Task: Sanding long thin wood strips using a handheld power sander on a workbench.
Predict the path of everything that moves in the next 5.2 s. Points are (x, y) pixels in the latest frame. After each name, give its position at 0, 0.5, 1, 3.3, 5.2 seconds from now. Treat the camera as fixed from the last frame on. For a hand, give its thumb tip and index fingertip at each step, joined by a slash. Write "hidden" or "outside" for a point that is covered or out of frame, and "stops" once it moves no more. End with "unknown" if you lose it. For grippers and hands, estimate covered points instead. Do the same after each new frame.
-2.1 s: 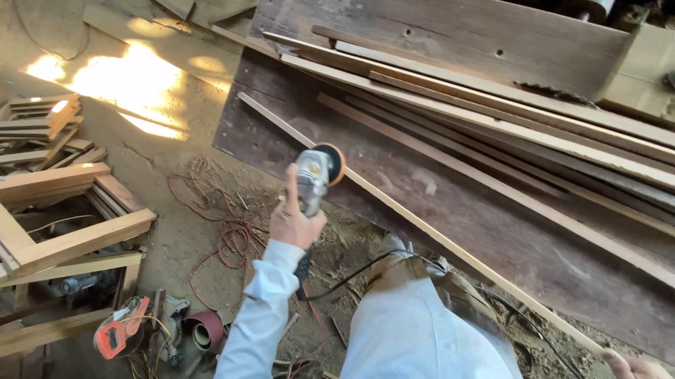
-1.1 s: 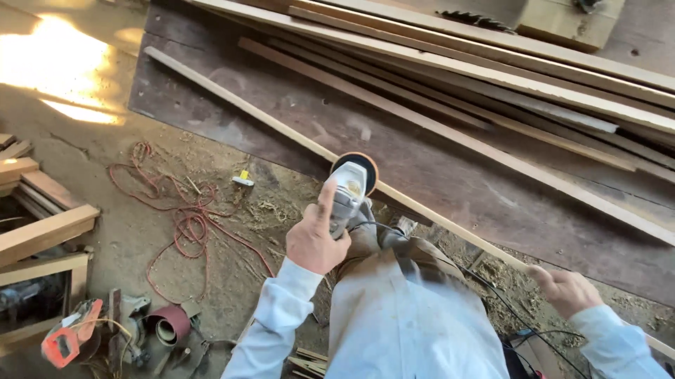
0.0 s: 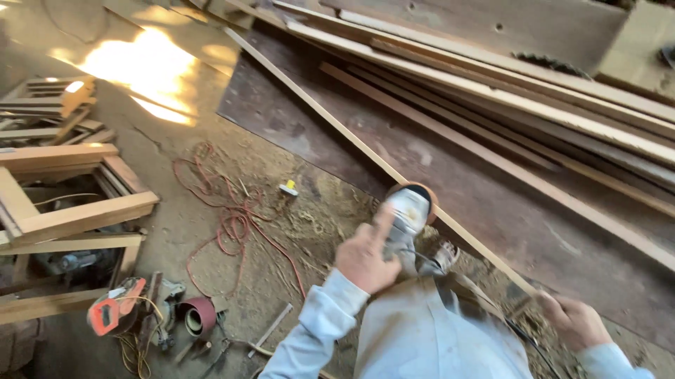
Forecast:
handheld power sander with orange disc: (406, 216) (253, 105) (281, 105) (312, 133) (269, 85)
left hand: (392, 258)/(389, 207) (263, 135)/(229, 92) (283, 138)/(257, 86) (312, 170)/(292, 119) (273, 120)/(247, 69)

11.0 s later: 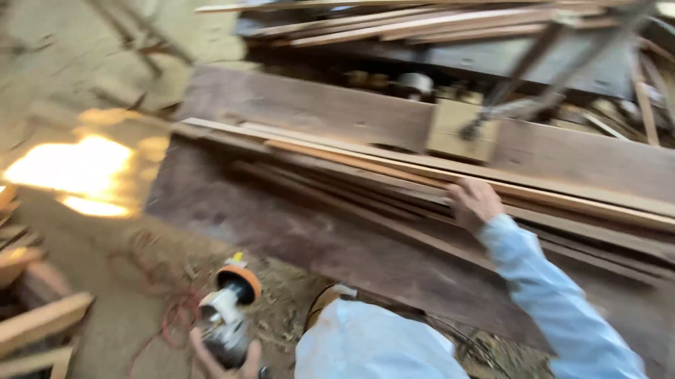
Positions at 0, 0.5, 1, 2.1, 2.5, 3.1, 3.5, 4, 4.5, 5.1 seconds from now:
handheld power sander with orange disc: (227, 316) (188, 298) (150, 224) (301, 260) (160, 217) (319, 266) (269, 264) (156, 209) (276, 243) (267, 236)
long thin pale wood strip: (427, 191) (388, 257) (378, 253) (383, 261) (380, 257) (386, 257) (381, 252) stops
left hand: (257, 344)/(197, 334) (211, 320)/(157, 305) (163, 244)/(120, 221) (306, 293)/(287, 253) (170, 240)/(134, 209) (313, 304)/(319, 263) (267, 299)/(247, 252) (166, 234)/(129, 203) (271, 279)/(257, 235) (267, 271)/(248, 227)
right hand: (447, 198)/(448, 193) (406, 269)/(410, 262) (411, 274)/(423, 266) (403, 275)/(413, 261) (405, 273)/(416, 266) (406, 272)/(416, 264) (406, 266)/(411, 256) (408, 267)/(414, 257) (405, 267)/(412, 258) (409, 269)/(418, 257)

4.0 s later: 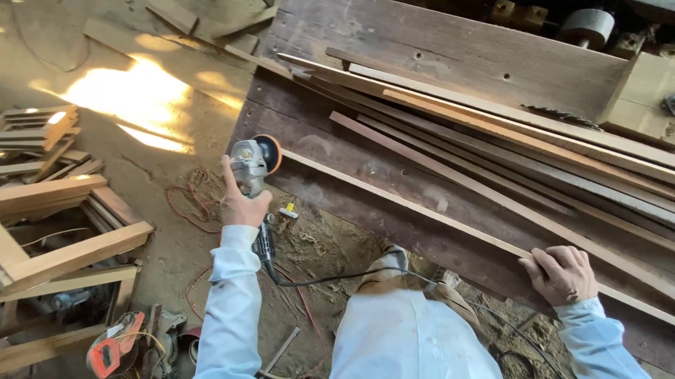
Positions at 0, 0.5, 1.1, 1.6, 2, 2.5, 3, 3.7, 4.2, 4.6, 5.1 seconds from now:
handheld power sander with orange disc: (251, 166) (387, 222) (375, 211) (230, 168) (251, 169) (388, 240) (372, 222) (286, 175) (465, 273) (317, 189) (320, 187)
long thin pale wood strip: (485, 238) (497, 242) (488, 237) (477, 242) (472, 252) (481, 257) (487, 254) (484, 251) (502, 257) (488, 253) (485, 256)
left hand: (262, 195)/(223, 156) (378, 262)/(368, 211) (371, 251)/(356, 199) (245, 192)/(202, 159) (261, 197)/(226, 157) (382, 278)/(374, 232) (364, 261)/(355, 211) (292, 207)/(261, 163) (454, 315)/(464, 266) (315, 216)/(296, 173) (319, 219)/(298, 171)
right hand: (523, 262)/(535, 253) (522, 262)/(534, 254) (524, 264)/(539, 253) (540, 275)/(536, 277) (529, 287)/(531, 296) (527, 287)/(525, 290) (532, 282)/(535, 300) (537, 273)/(541, 299) (534, 272)/(530, 273) (530, 281)/(545, 292) (528, 288)/(535, 285)

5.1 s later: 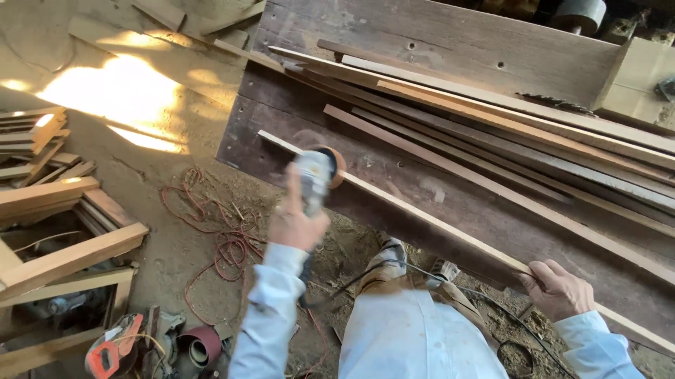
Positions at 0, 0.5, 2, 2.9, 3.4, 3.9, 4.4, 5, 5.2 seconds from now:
handheld power sander with orange disc: (313, 179) (418, 240) (454, 265) (258, 128) (441, 242) (403, 215) (285, 141) (643, 323) outside
long thin pale wood strip: (480, 245) (489, 245) (499, 245) (487, 237) (501, 247) (499, 247) (511, 239) (564, 270) (564, 270)
left hand: (313, 211)/(291, 163) (404, 279)/(408, 234) (435, 301)/(448, 255) (265, 159)/(235, 109) (421, 281)/(438, 241) (386, 254)/(391, 206) (291, 174)/(254, 123) outside/(602, 327) outside/(577, 373)
right hand: (523, 275)/(530, 273) (523, 272)/(531, 269) (539, 270)/(533, 249) (538, 270)/(534, 254) (532, 275)/(534, 254) (541, 276)/(535, 259) (535, 256)/(532, 239) (558, 324)/(574, 295) (608, 372)/(638, 360)

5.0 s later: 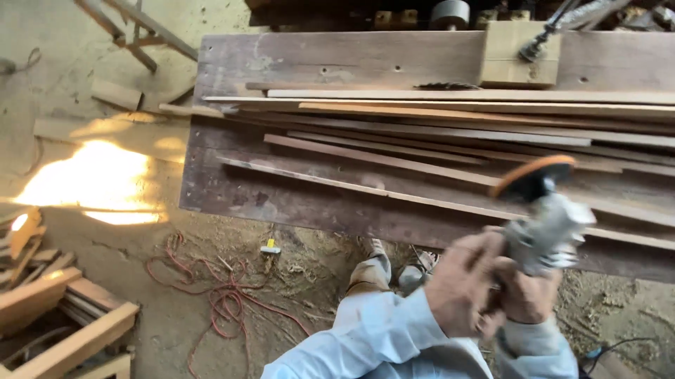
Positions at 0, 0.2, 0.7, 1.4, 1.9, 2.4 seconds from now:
handheld power sander with orange disc: (543, 232) (609, 274) (532, 303) (514, 238) outside outside
long thin pale wood strip: (464, 208) (464, 208) (457, 206) (440, 213) hidden hidden
left hand: (501, 311)/(496, 237) (526, 303)/(516, 295) (338, 196)/(339, 191) (327, 205)/(322, 199) unknown
right hand: (493, 259)/(502, 232) (551, 291)/(573, 273) (498, 320)/(514, 323) (491, 255)/(503, 259) outside outside

